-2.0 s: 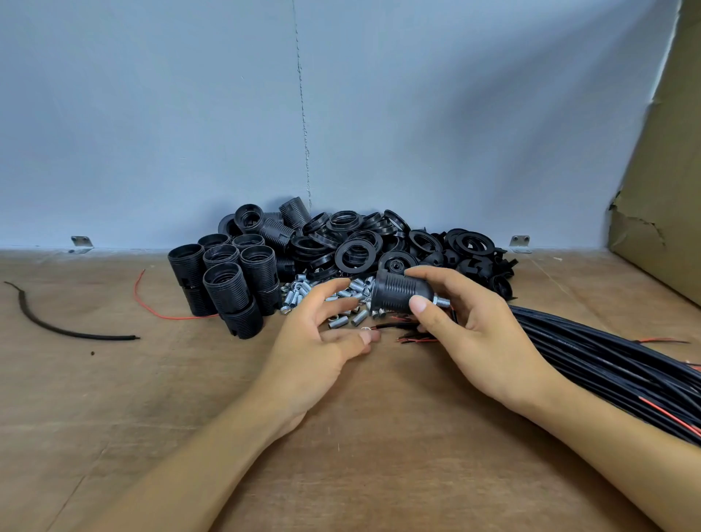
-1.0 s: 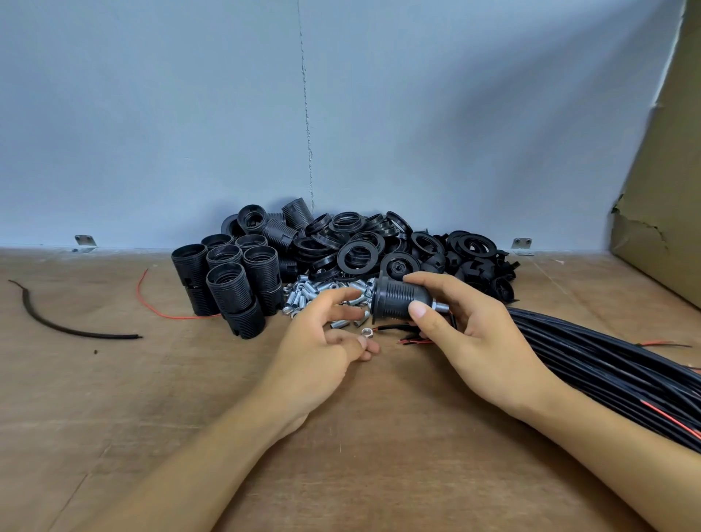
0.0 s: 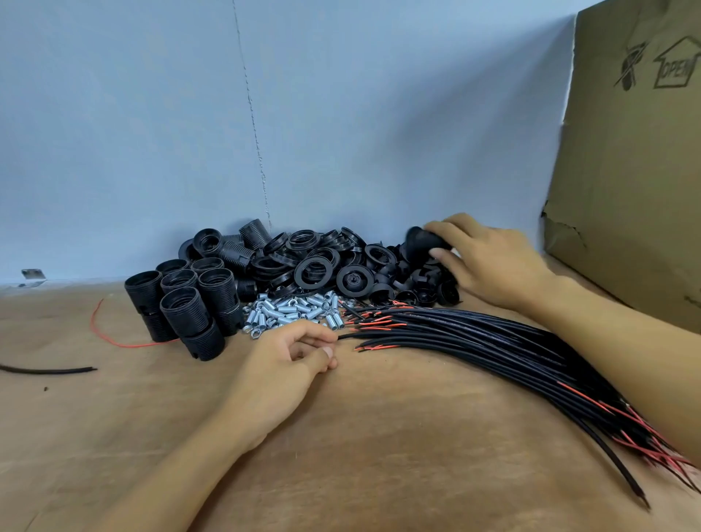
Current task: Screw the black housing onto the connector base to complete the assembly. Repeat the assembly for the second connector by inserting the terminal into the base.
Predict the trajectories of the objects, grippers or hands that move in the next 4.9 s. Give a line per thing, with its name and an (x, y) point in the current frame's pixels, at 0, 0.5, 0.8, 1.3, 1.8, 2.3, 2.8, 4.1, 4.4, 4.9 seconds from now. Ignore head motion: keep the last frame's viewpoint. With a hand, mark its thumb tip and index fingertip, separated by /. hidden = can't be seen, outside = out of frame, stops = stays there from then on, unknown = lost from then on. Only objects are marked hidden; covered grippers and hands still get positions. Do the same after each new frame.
black lamp socket with cable: (424, 245) (494, 258) (493, 256) (532, 254) stops
threaded metal tube: hidden hidden hidden hidden hidden hidden hidden (321, 337) (318, 332) (320, 318)
left hand: (328, 351)/(340, 338) (330, 352)/(343, 342) (332, 352)/(343, 342) (332, 352)/(343, 343) (332, 352)/(343, 343) (331, 350)/(341, 339) (321, 357)/(335, 343) (324, 344)/(318, 334) (323, 344)/(318, 340) (319, 352)/(316, 351)
right hand: (434, 252)/(429, 227) (499, 256)/(508, 243) (499, 267)/(509, 246) (485, 273)/(496, 274) (481, 269)/(498, 259) (430, 234)/(431, 228) (313, 295)/(302, 282) (327, 336)/(315, 328) (327, 328)/(323, 327) (336, 317)/(325, 313)

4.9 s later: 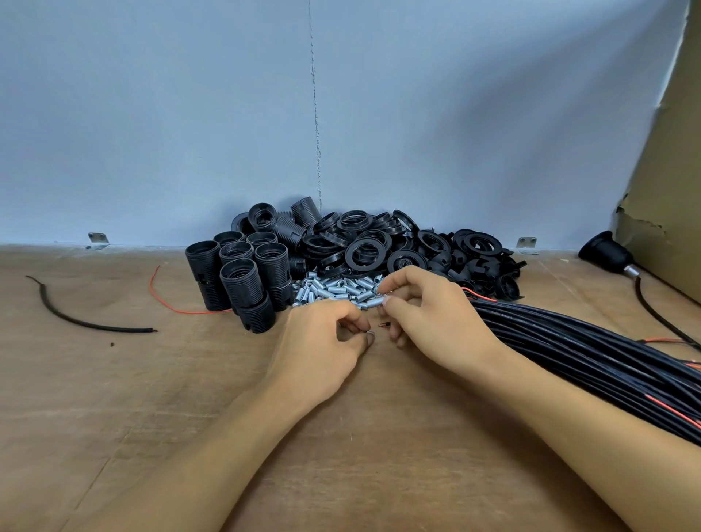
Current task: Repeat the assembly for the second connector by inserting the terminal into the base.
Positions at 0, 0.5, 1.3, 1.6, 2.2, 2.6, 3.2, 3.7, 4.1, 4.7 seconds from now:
small metal nut: (367, 333) (359, 303) (360, 308) (359, 306) (363, 297) (363, 297) (364, 297) (366, 302) (361, 294) (366, 296)
left hand: (370, 335)/(369, 333) (355, 308)/(356, 291) (361, 313)/(366, 296) (358, 311)/(358, 293) (361, 301)/(367, 290) (359, 301)/(365, 291) (360, 302)/(367, 298) (365, 309)/(366, 292) (358, 295)/(362, 283) (363, 298)/(365, 285)
right hand: (391, 301)/(380, 296) (380, 298)/(374, 297) (375, 301)/(372, 310) (375, 299)/(373, 310) (379, 298)/(372, 297) (377, 302)/(369, 299) (375, 296)/(369, 298) (377, 286)/(380, 312) (372, 300)/(369, 293) (375, 284)/(379, 315)

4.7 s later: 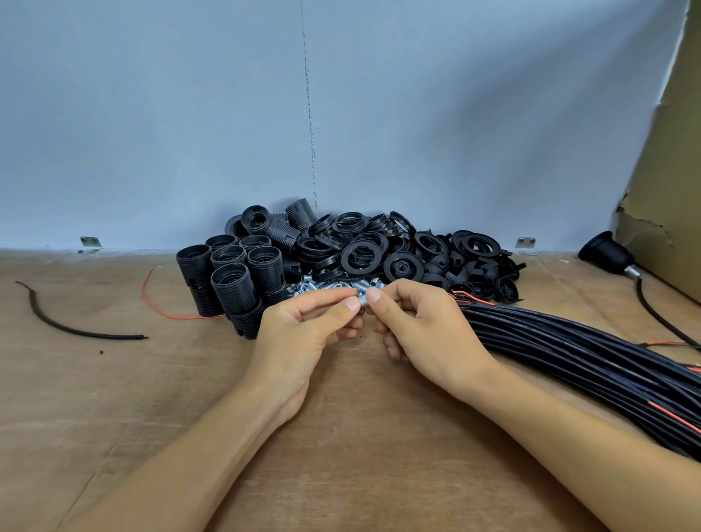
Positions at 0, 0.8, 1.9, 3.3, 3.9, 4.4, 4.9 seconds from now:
threaded metal tube: (363, 301) (357, 301) (380, 315) (371, 308) stops
small metal nut: (360, 301) (355, 301) (372, 311) (367, 309) stops
left hand: (357, 303)/(359, 289) (359, 309)/(359, 290) (371, 318)/(363, 284) (370, 325)/(363, 289) (371, 316)/(363, 290) (361, 328)/(361, 294) (367, 328)/(362, 295)
right hand: (370, 288)/(374, 320) (363, 291)/(367, 308) (373, 288)/(374, 323) stops

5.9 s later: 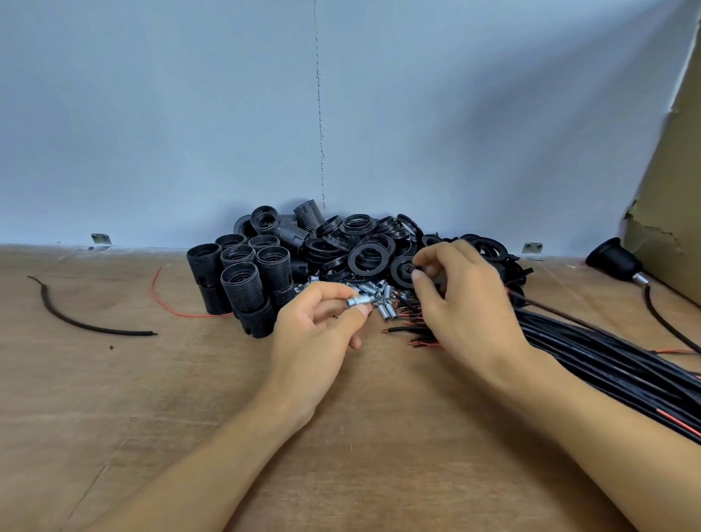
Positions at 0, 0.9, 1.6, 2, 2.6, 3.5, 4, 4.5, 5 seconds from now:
threaded metal tube: (359, 301) (362, 307) (370, 332) (363, 317) (359, 297) (364, 306) stops
small metal nut: (368, 298) hidden (376, 330) (372, 318) (365, 299) (368, 304) (365, 304) (371, 305) (373, 304)
black plastic socket base cap: hidden hidden (395, 297) (394, 293) (379, 304) (385, 297) (382, 301) (387, 308) (388, 306)
left hand: (365, 307)/(359, 299) (368, 305)/(368, 293) (373, 329)/(375, 330) (365, 314)/(368, 305) (354, 296)/(355, 291) (360, 310)/(362, 304) (357, 310)/(359, 304) (362, 313)/(365, 301) (364, 310)/(368, 299)
right hand: (419, 274)/(415, 262) (416, 291)/(411, 271) (383, 312)/(379, 283) (389, 304)/(377, 267) (374, 319)/(369, 286) (375, 314)/(369, 273) (377, 314)/(368, 278) (386, 281)/(378, 310) (398, 261)/(383, 355)

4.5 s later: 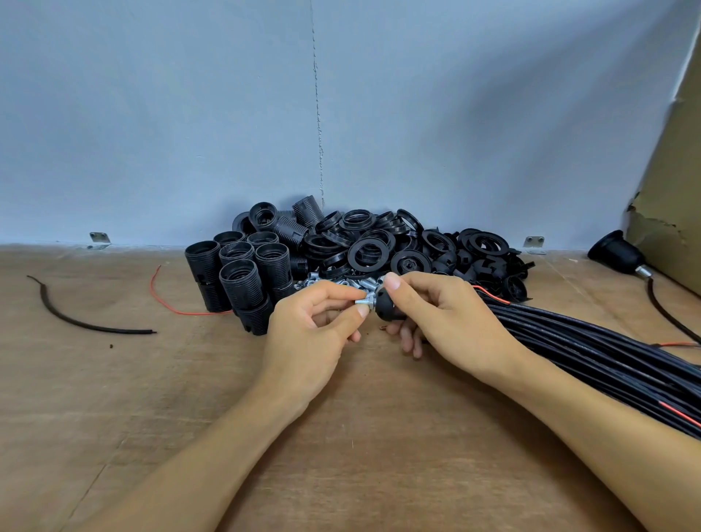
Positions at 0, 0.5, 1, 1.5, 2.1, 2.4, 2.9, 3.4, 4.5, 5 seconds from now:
threaded metal tube: (365, 302) (367, 301) (368, 310) (358, 295) (354, 296) (354, 298) (360, 300) (364, 304) (363, 302) (350, 291)
small metal nut: (371, 301) (373, 299) (375, 310) (363, 293) (358, 293) (358, 297) (365, 300) (367, 304) (366, 303) (353, 289)
black plastic socket base cap: (388, 304) (389, 302) (391, 311) (376, 291) (372, 290) (371, 295) (377, 301) (379, 307) (378, 306) (365, 286)
left hand: (363, 309)/(366, 296) (364, 306)/(368, 294) (365, 313)/(371, 304) (355, 299)/(356, 292) (352, 299)/(354, 292) (351, 300)/(355, 295) (355, 299)/(361, 296) (358, 300)/(363, 298) (359, 286)/(357, 331) (347, 287)/(361, 312)
right hand: (386, 276)/(378, 305) (398, 256)/(383, 351) (402, 253)/(366, 298) (399, 257)/(390, 341) (395, 258)/(379, 334) (385, 276)/(363, 286) (377, 282)/(389, 316) (373, 285)/(377, 321) (374, 272)/(376, 325) (420, 246)/(419, 261)

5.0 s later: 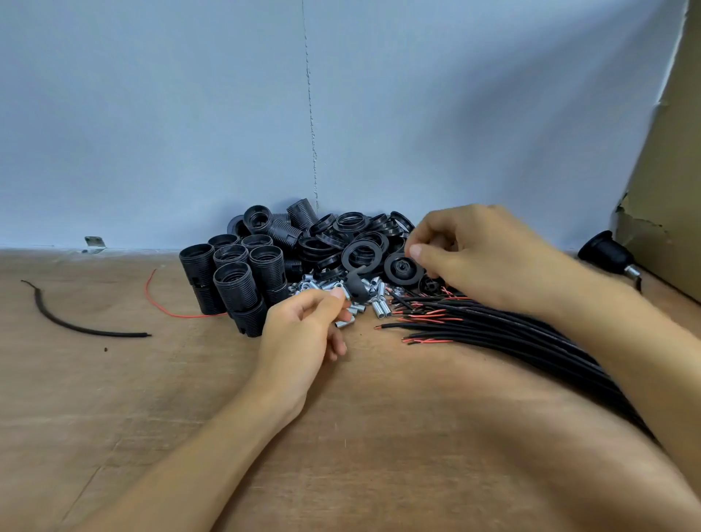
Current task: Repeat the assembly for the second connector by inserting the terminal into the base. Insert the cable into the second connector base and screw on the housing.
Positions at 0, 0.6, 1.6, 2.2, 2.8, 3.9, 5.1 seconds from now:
threaded metal tube: (343, 293) (350, 307) (336, 298) (345, 296) (326, 277) (402, 255) (409, 282)
small metal nut: (346, 291) (353, 306) (340, 298) (349, 296) (329, 278) (398, 259) hidden
black plastic socket base cap: (358, 287) (366, 305) (353, 296) (361, 296) (340, 282) (387, 270) (388, 288)
black cable with red wire ends: (482, 339) (402, 325) (381, 297) (484, 342) (453, 343) (367, 295) (454, 274)
left hand: (340, 289)/(354, 313) (349, 311)/(352, 305) (329, 300)/(345, 292) (341, 293)/(351, 290) (330, 273)/(337, 271) (370, 301)/(387, 296) (358, 304)/(366, 294)
right hand: (411, 248)/(410, 263) (421, 319)/(407, 319) (388, 294)/(379, 294) (399, 319)/(386, 279) (390, 310)/(376, 271) (377, 248)/(359, 271) (393, 264)/(382, 280)

